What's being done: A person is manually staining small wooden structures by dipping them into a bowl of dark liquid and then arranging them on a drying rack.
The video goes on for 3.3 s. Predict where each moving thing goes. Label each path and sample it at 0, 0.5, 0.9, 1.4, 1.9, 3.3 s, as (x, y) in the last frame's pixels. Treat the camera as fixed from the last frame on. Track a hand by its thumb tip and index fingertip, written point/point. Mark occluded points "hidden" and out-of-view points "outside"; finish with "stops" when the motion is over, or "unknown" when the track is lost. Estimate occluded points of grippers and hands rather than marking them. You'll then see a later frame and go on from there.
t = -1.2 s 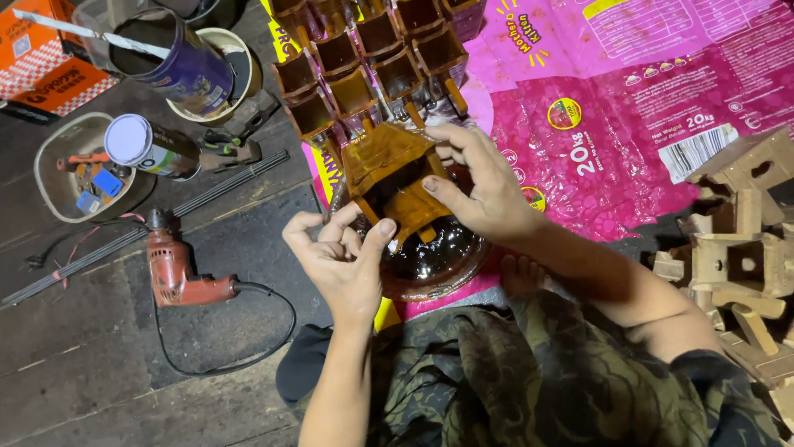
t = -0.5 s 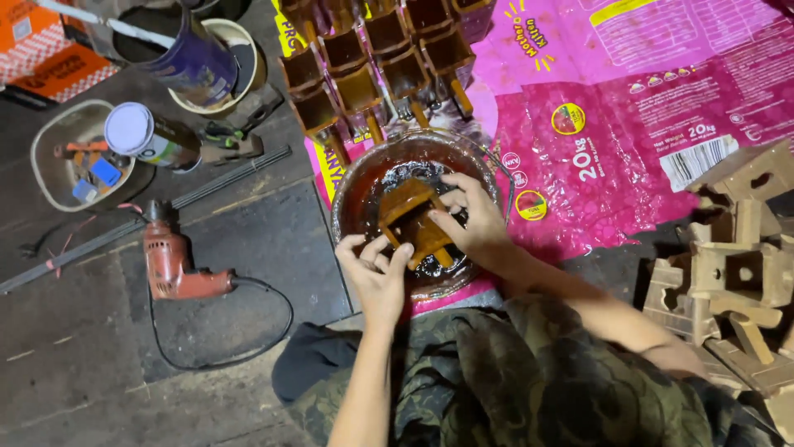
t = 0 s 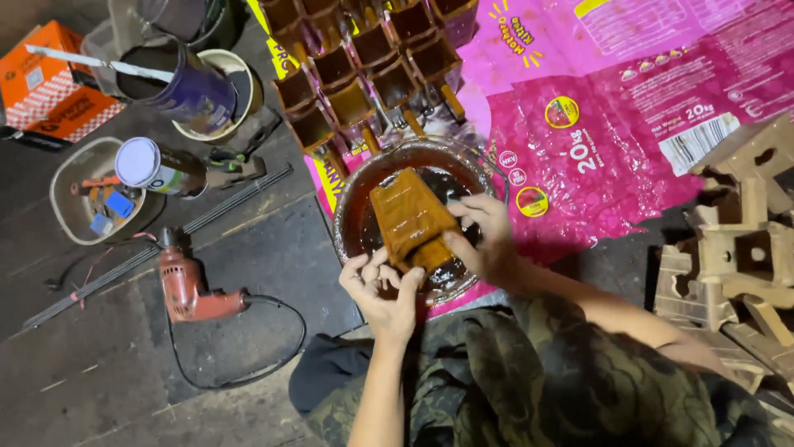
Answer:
left hand: (418, 269)/(366, 260) (421, 269)/(373, 257) (430, 280)/(370, 263) (420, 262)/(375, 245) (434, 271)/(372, 255) (423, 262)/(373, 245)
right hand: (440, 230)/(451, 201) (439, 233)/(453, 204) (449, 236)/(470, 207) (435, 222)/(448, 197) (452, 231)/(477, 194) (441, 220)/(454, 196)

